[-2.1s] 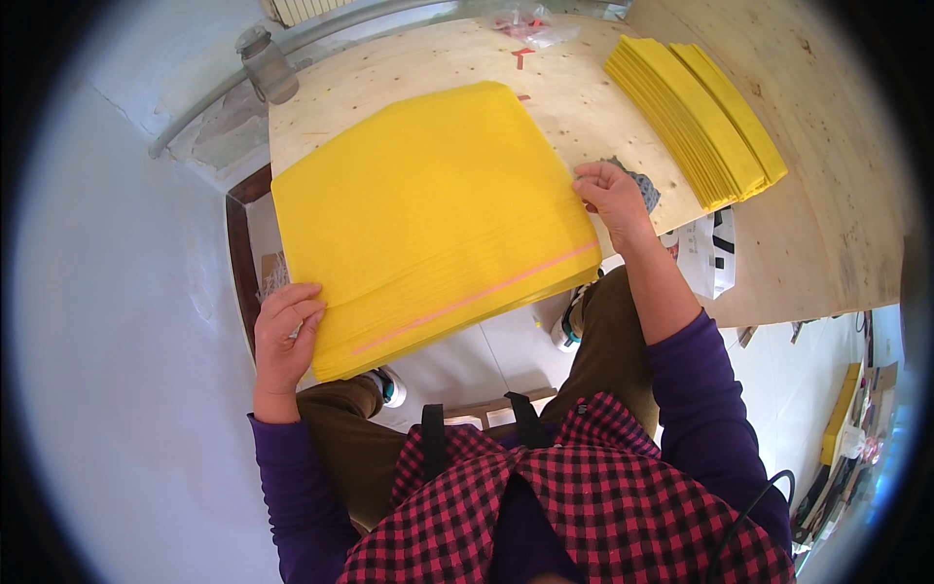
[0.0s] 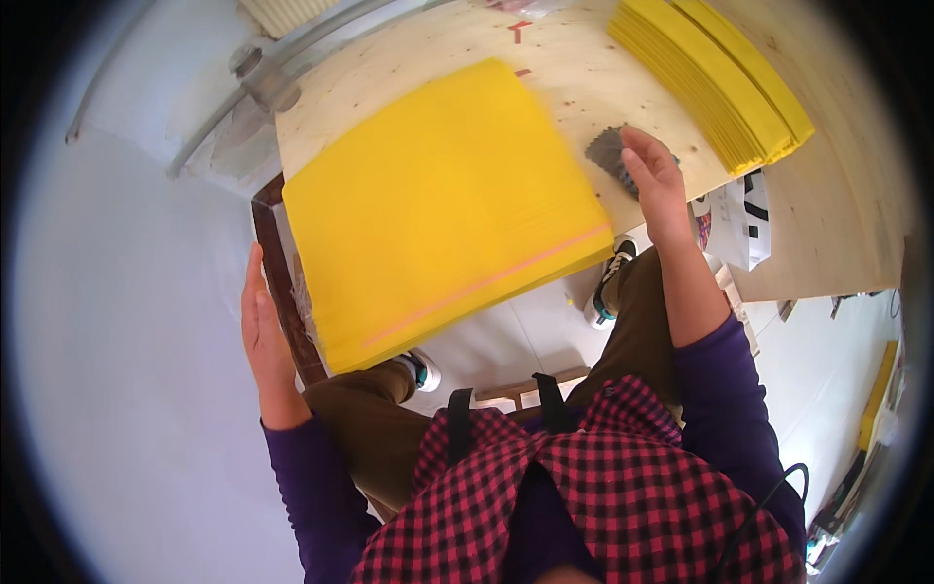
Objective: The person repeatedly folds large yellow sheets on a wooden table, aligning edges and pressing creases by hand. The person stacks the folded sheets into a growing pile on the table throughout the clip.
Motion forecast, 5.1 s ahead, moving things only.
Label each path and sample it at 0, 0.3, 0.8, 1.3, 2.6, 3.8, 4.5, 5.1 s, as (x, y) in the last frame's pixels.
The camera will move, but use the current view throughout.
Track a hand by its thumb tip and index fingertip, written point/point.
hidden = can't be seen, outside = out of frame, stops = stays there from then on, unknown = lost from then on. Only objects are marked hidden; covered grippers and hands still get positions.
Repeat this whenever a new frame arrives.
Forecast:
grey textured cloth: (619, 158) (636, 155) (649, 149) (649, 149) (649, 149) (649, 149) (649, 149) (627, 156)
left hand: (256, 276)/(263, 238) (348, 231)/(353, 177) (522, 187)/(532, 158) (529, 212)/(536, 178) (534, 225)/(539, 186) (535, 224)/(540, 185) (543, 225)/(540, 182) (519, 202)/(524, 191)
right hand: (620, 151)/(621, 129) (618, 164)/(619, 141) (618, 148)/(618, 141) (575, 228)/(572, 196) (586, 228)/(573, 197) (586, 217)/(573, 192) (575, 182)/(571, 163) (620, 153)/(630, 150)

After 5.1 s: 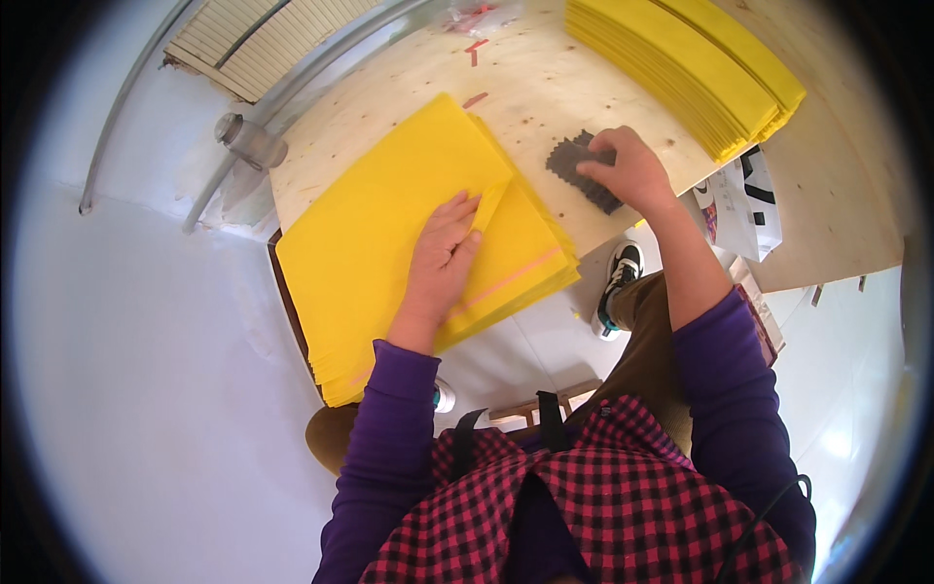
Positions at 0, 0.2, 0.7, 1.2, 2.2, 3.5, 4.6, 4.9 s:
right hand: (585, 163)/(597, 158) (588, 167)/(595, 161) (553, 223)/(546, 208) (537, 222)/(539, 217) (516, 209)/(521, 205) (537, 220)/(540, 213) (540, 234)/(538, 224) (531, 225)/(532, 218)

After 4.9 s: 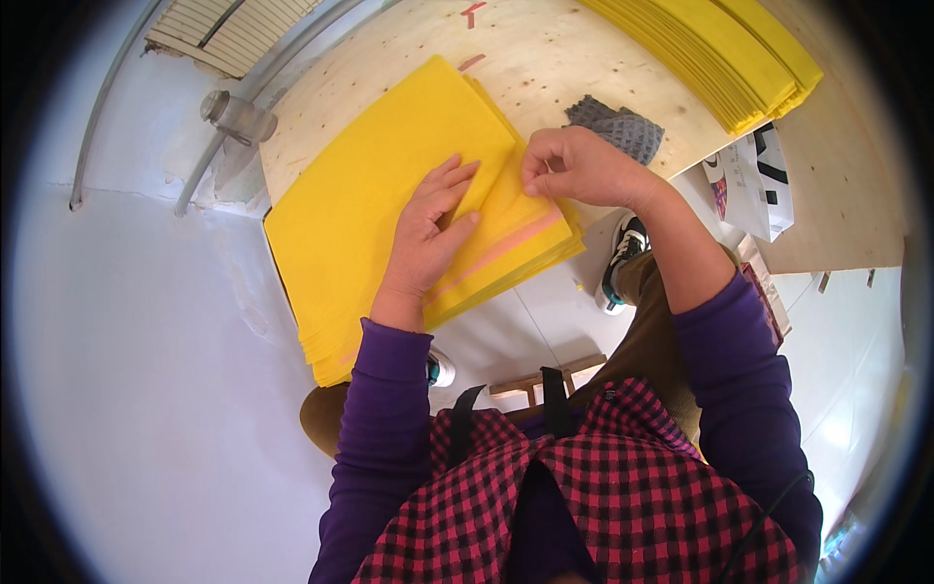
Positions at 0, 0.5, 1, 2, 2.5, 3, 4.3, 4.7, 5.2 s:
grey textured cloth: (617, 130) (617, 130) (617, 130) (617, 130) (617, 130) (617, 130) (617, 130) (592, 143) (612, 132)
left hand: (478, 218)/(482, 184) (499, 246)/(484, 172) (464, 219)/(475, 198) (466, 225)/(481, 188) (467, 227)/(482, 184) (469, 226)/(481, 183) (482, 231)/(478, 187) (472, 228)/(479, 196) (474, 227)/(481, 196)
right hand: (533, 191)/(535, 184) (521, 178)/(526, 172) (543, 178)/(538, 165) (545, 210)/(545, 201) (544, 201)/(544, 201) (543, 199)/(546, 205) (521, 143)/(515, 139) (597, 147)/(606, 139) (565, 206)/(559, 186)

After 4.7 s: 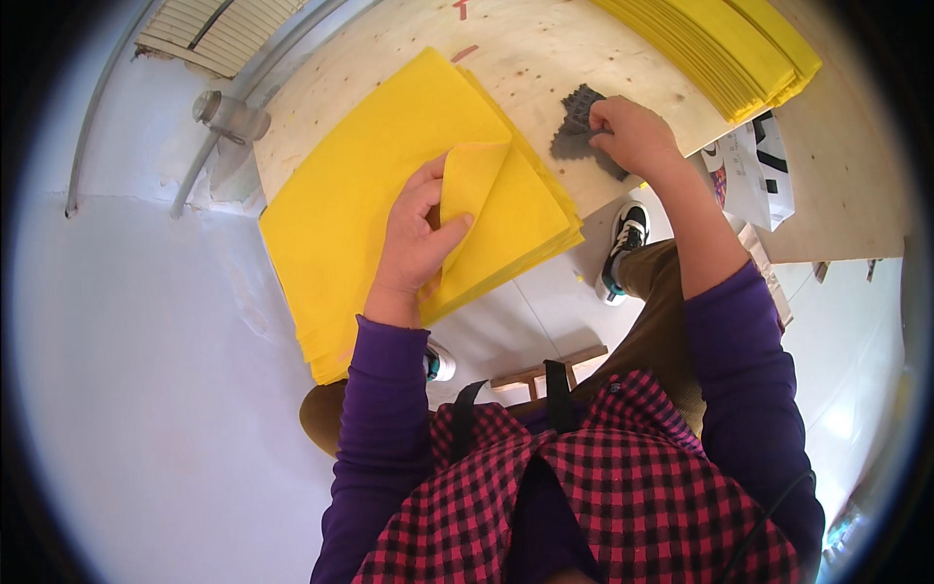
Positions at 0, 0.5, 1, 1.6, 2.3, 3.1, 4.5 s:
grey textured cloth: (590, 131) (610, 120) stops
left hand: (468, 220)/(475, 187) (470, 219)/(477, 187) (470, 219)/(479, 189) (471, 220)/(478, 189) (474, 224)/(461, 209) (472, 221)/(464, 205) (474, 220)/(479, 189)
right hand: (594, 136)/(604, 128) (563, 196)/(556, 176) (546, 190)/(548, 184) (547, 214)/(542, 189) (521, 188)/(528, 178) (506, 179)/(512, 177) (537, 132)/(529, 129)

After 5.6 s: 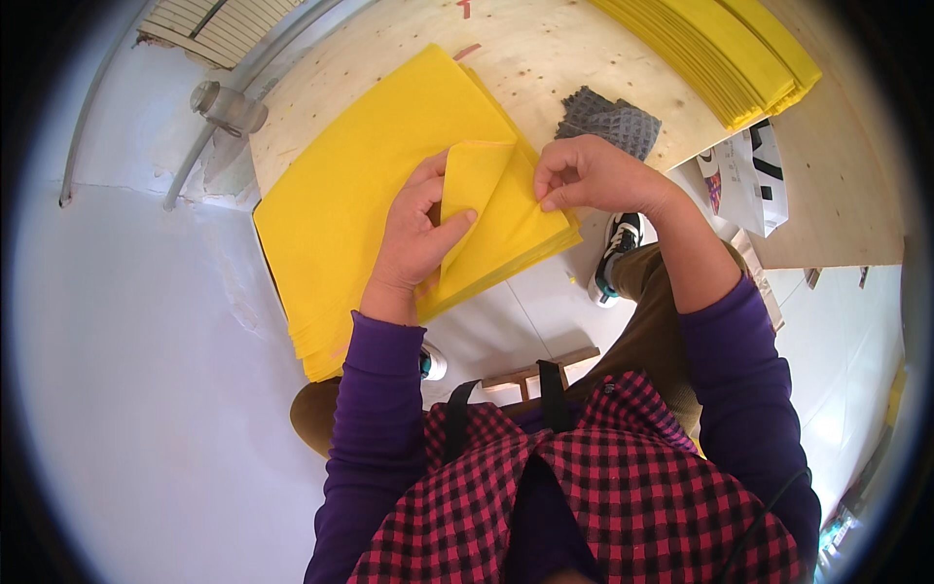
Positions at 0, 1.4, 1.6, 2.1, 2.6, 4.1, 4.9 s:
bunch of large yellow sheets: (395, 200) (396, 199) (394, 198) (395, 200) (397, 201) (361, 222) (355, 198)
left hand: (474, 215)/(480, 185) (475, 217)/(477, 187) (472, 215)/(476, 186) (472, 216)/(473, 189) (484, 234)/(475, 187) (297, 353)/(282, 308) (299, 310)/(295, 294)
right hand: (548, 210)/(545, 196) (513, 163)/(498, 152) (552, 206)/(538, 180) (540, 203)/(543, 193) (508, 174)/(510, 168) (511, 173)/(491, 165) (512, 135)/(505, 135)

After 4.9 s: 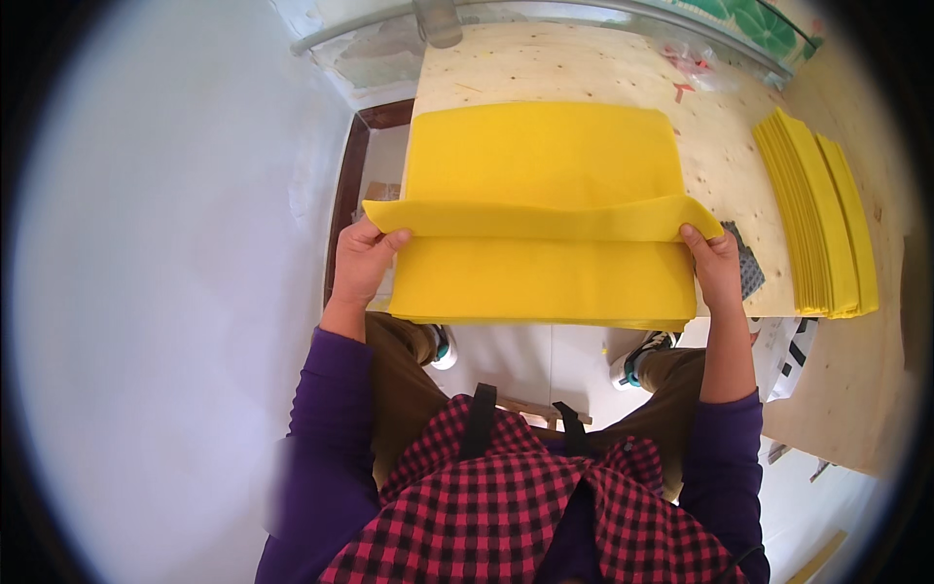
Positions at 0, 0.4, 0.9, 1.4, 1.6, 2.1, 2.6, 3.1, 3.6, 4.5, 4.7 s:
left hand: (407, 233)/(411, 216) (409, 216)/(417, 213) (408, 208)/(414, 218) (408, 220)/(396, 238) (410, 222)/(396, 239) (411, 220)/(398, 238) (418, 217)/(402, 233) (422, 214)/(407, 229) (407, 209)/(399, 212) unknown
right hand: (683, 224)/(675, 219) (679, 217)/(672, 209) (681, 215)/(676, 212) (676, 222)/(680, 230) (675, 224)/(680, 233) (670, 231)/(688, 215) (687, 206)/(707, 185) (492, 204)/(523, 156) unknown

